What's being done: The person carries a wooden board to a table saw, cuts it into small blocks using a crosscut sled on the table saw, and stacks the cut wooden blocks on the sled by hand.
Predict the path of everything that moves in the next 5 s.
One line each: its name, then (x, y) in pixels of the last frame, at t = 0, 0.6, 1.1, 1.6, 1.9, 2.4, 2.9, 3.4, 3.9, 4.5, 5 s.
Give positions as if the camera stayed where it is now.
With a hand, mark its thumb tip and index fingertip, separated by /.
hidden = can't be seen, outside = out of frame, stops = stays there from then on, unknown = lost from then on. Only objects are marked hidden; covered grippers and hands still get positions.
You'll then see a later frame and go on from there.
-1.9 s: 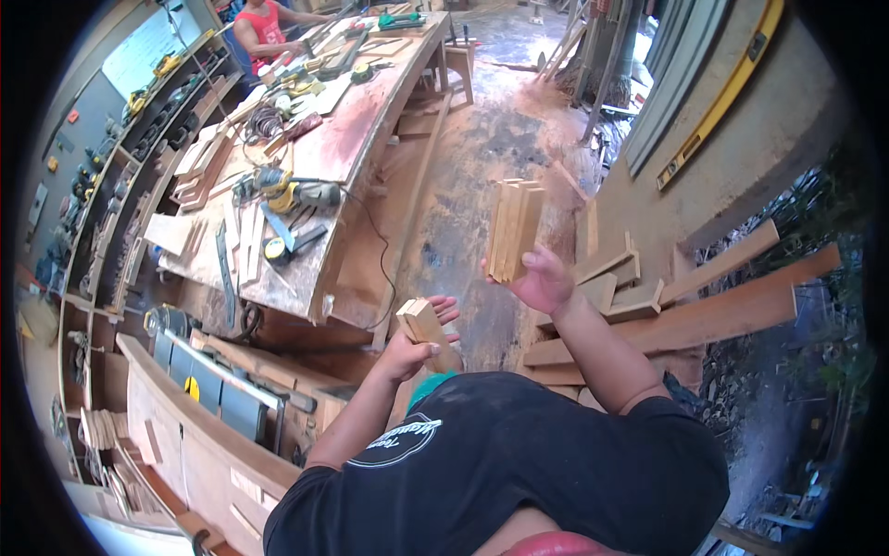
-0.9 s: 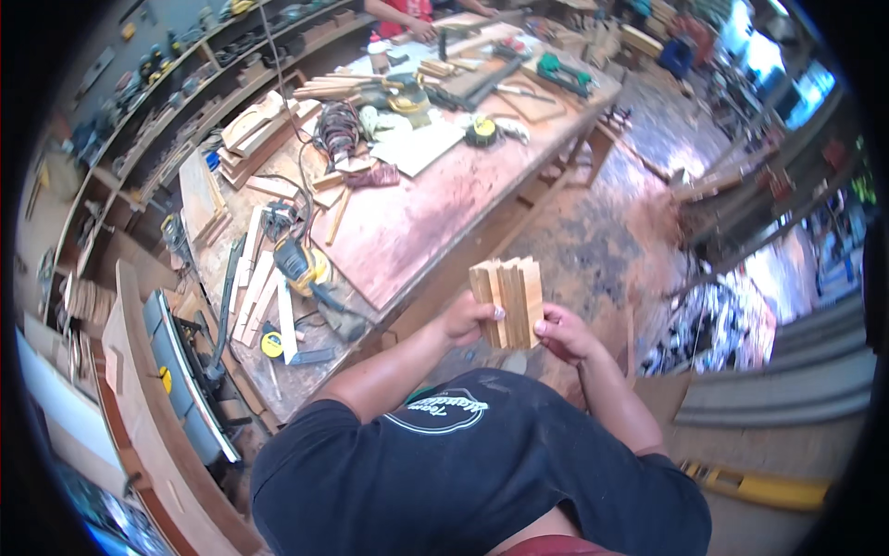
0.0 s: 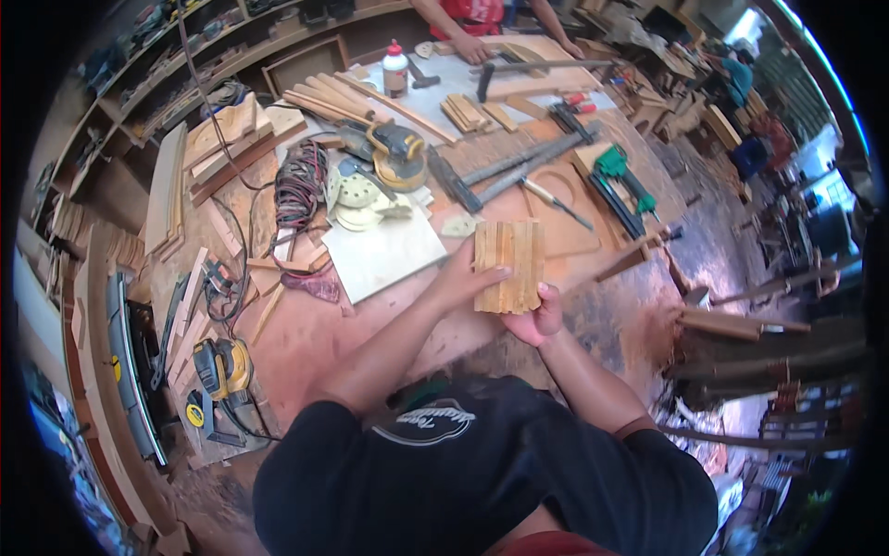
large stack of small wooden blocks: (517, 265) (424, 82) (418, 97) (417, 98) (421, 93) hidden hidden hidden hidden hidden hidden
thin wooden strip: (115, 468) (115, 468) (115, 468) (115, 468) (115, 468) (115, 468) (115, 468) (115, 468) (126, 452) (141, 498) (134, 503)
left hand: (502, 270)/(495, 236) (410, 331)/(383, 320) (415, 337)/(388, 330) (416, 332)/(390, 325) (421, 332)/(394, 323) (389, 423)/(370, 407) (330, 545)/(322, 540) outside outside (152, 506)/(139, 496) (141, 510)/(141, 502)
right hand: (542, 285)/(502, 263) (424, 82)/(429, 81) (427, 101)/(424, 85) (433, 106)/(416, 87) (431, 97)/(437, 75) (365, 401)/(339, 394) (239, 525)/(231, 524) (131, 486)/(129, 487) (124, 445)/(122, 441) (150, 470)/(131, 445) (153, 487)/(142, 472)

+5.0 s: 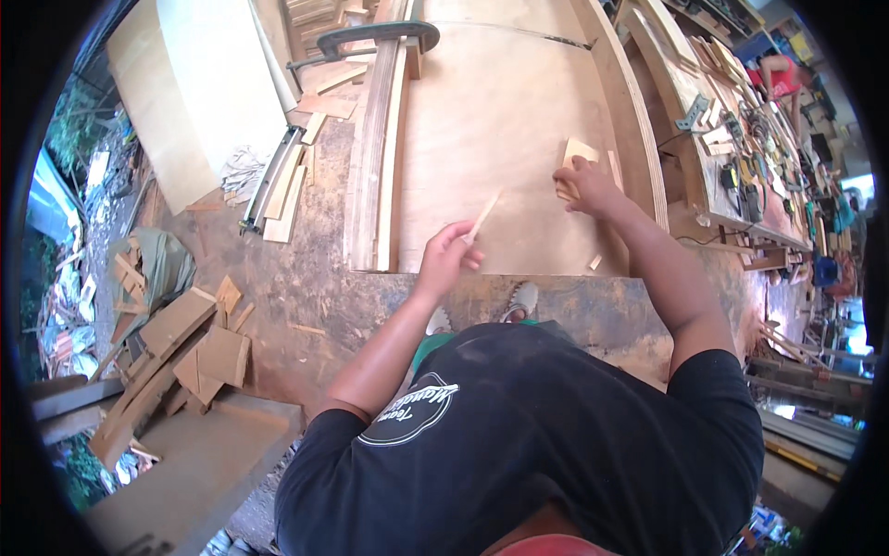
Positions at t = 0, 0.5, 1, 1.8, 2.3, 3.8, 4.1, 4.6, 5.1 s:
thin wooden strip: (483, 217) (453, 224) (449, 230) (472, 278) (392, 319) (255, 430) (240, 423) (212, 407) (202, 397)
flat wooden offcuts: (576, 167) (518, 222) (520, 209) (534, 214) (377, 291) (102, 322) hidden hidden hidden
left hand: (468, 241)/(475, 227) (436, 235)/(464, 233) (440, 248)/(452, 239) (461, 303)/(469, 284) (400, 330)/(393, 327) (264, 424)/(277, 432) (251, 420)/(260, 427) (214, 420)/(219, 427) (204, 411)/(208, 420)
right hand: (568, 208)/(558, 178) (522, 240)/(537, 203) (518, 218)/(537, 206) (544, 227)/(542, 204) (413, 277)/(403, 247) (149, 310)/(164, 307) (231, 266)/(240, 261) (264, 245)/(268, 244) (246, 224)/(246, 225)

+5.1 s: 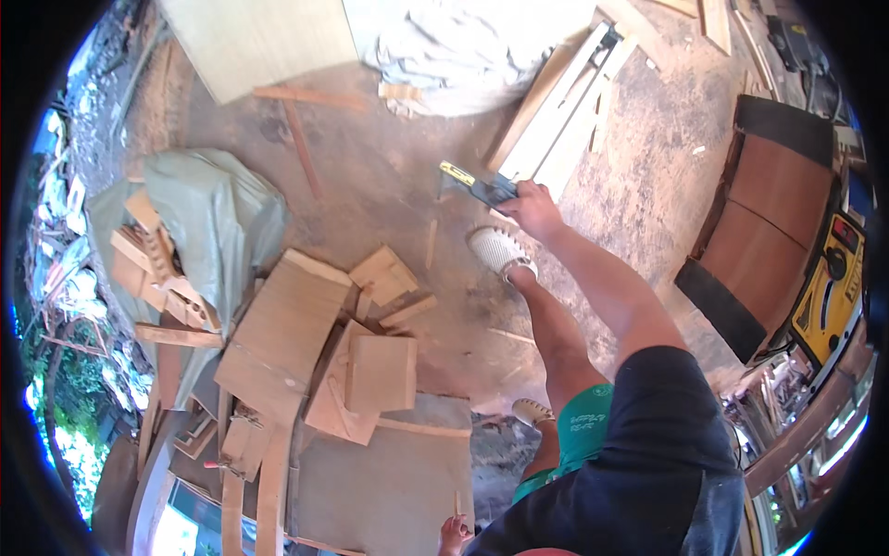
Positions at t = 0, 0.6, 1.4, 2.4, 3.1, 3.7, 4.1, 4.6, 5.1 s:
thin wooden strip: (458, 507) (529, 482) (641, 419) (768, 481) (770, 473) stops
metal table saw rip fence: (556, 118) (761, 215) (648, 502) (692, 486) (688, 487) (689, 483) (686, 481) stops
left hand: (463, 519)/(462, 520) (391, 460)/(389, 458) (634, 427)/(625, 422) (766, 488)/(765, 476) (771, 476)/(770, 469) (774, 469)/(771, 461) (773, 472)/(770, 463) (774, 469)/(771, 462) (772, 468)/(765, 465)
right hand: (508, 212)/(503, 210) (790, 331)/(795, 312) (662, 498)/(664, 495) (683, 498)/(680, 497) (674, 503)/(671, 503) (679, 498)/(670, 506) (679, 496)/(668, 505) (677, 493)/(668, 505) (726, 470)/(727, 470)

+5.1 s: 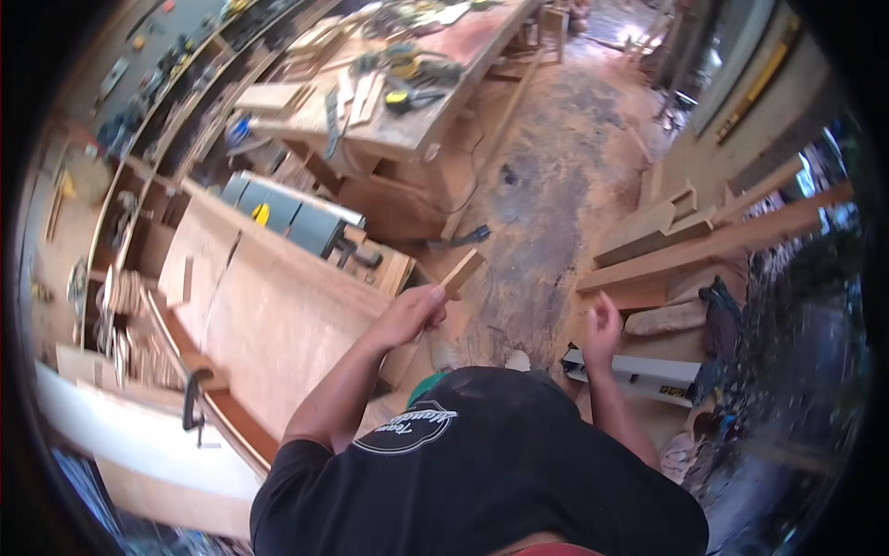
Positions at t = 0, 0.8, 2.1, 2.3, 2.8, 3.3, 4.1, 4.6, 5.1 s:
thin wooden strip: (461, 272) (429, 269) (554, 52) outside hidden hidden hidden hidden hidden
left hand: (439, 286)/(458, 299) (402, 290)/(413, 265) (522, 60)/(522, 62) (503, 61)/(500, 63) (578, 196)/(573, 203) (595, 233)/(596, 238) (602, 359)/(605, 357) (529, 506)/(532, 504) outside
right hand: (586, 315)/(602, 296) (453, 285)/(448, 258) (564, 44)/(562, 49) outside (529, 68)/(523, 78) (487, 135)/(479, 140) (309, 398)/(291, 415) (250, 459)/(252, 445) (245, 492)/(245, 483)

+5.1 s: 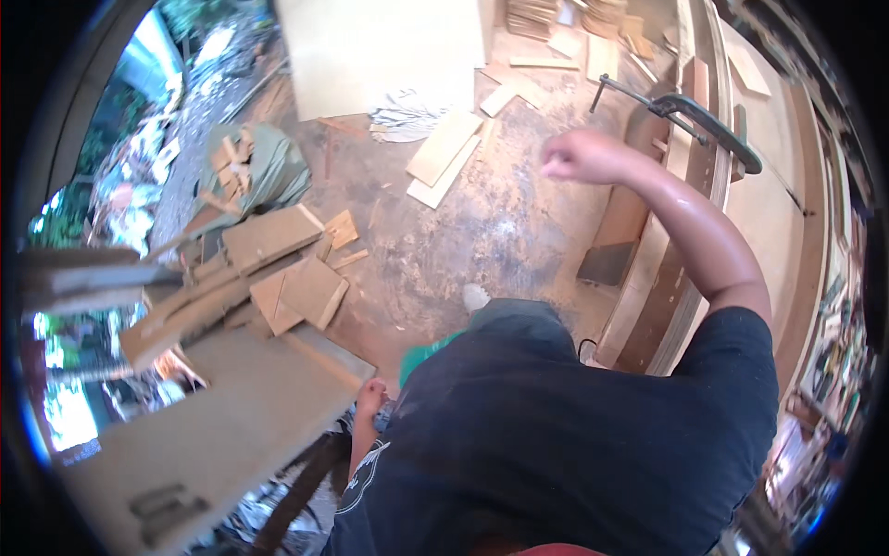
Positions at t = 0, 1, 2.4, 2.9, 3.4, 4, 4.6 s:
square reddish wooden block: (747, 67) (747, 67) (777, 106) (788, 102) stops
left hand: (382, 381)/(382, 379) (509, 9)/(510, 11) (725, 50)/(721, 50) (821, 142)/(823, 145) (830, 158)/(835, 158) unknown
right hand: (546, 173)/(553, 166) (544, 82)/(547, 94) (755, 97)/(777, 123) (744, 57)/(758, 70) (741, 58)/(752, 70) (745, 61)/(755, 72) (780, 24)/(785, 52)

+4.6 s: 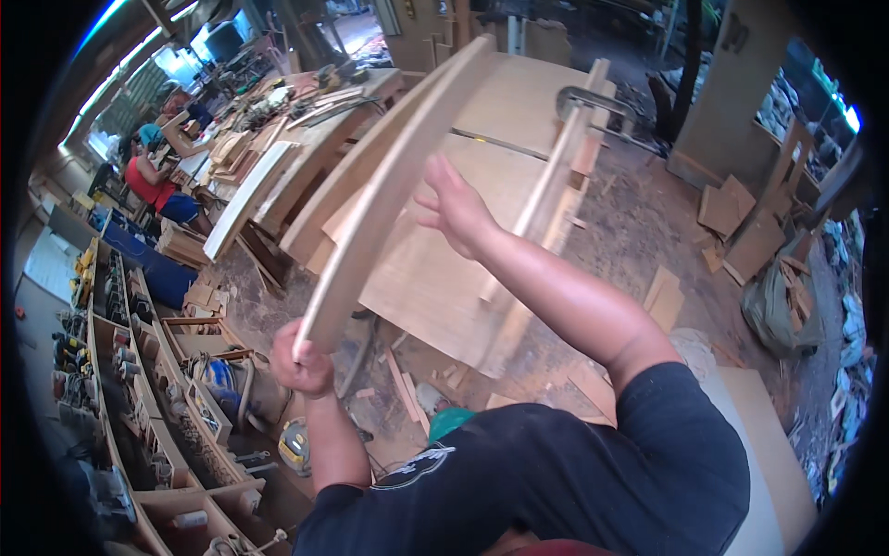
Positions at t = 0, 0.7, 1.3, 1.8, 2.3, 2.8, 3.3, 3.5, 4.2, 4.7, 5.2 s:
long pale wooden board: (389, 188) (475, 213) (509, 192) (510, 187) (513, 181) (490, 184) (524, 158) (522, 160) (501, 201) (478, 200) (457, 208)
plywood crosscut sled: (465, 195) (465, 195) (465, 195) (478, 174) (473, 171) (458, 151) (458, 151) (458, 151) (481, 157) (472, 147) (455, 145)
left hand: (307, 339)/(305, 326) (451, 259)/(425, 238) (480, 262)/(453, 235) (506, 208)/(488, 190) (508, 215)/(495, 206) (442, 229)/(436, 221) (468, 214)/(460, 213) (479, 213)/(464, 217) (495, 215)/(475, 219) (479, 205)/(459, 208) (465, 200)/(453, 201)
right hand: (424, 171)/(429, 163) (484, 196)/(482, 190) (557, 199)/(543, 193) (547, 196)/(540, 185) (551, 191)/(547, 183) (545, 283)/(542, 288) (496, 249)/(485, 249) (496, 265)/(487, 269) (542, 234)/(520, 208) (522, 219)/(508, 201) (511, 216)/(496, 198)

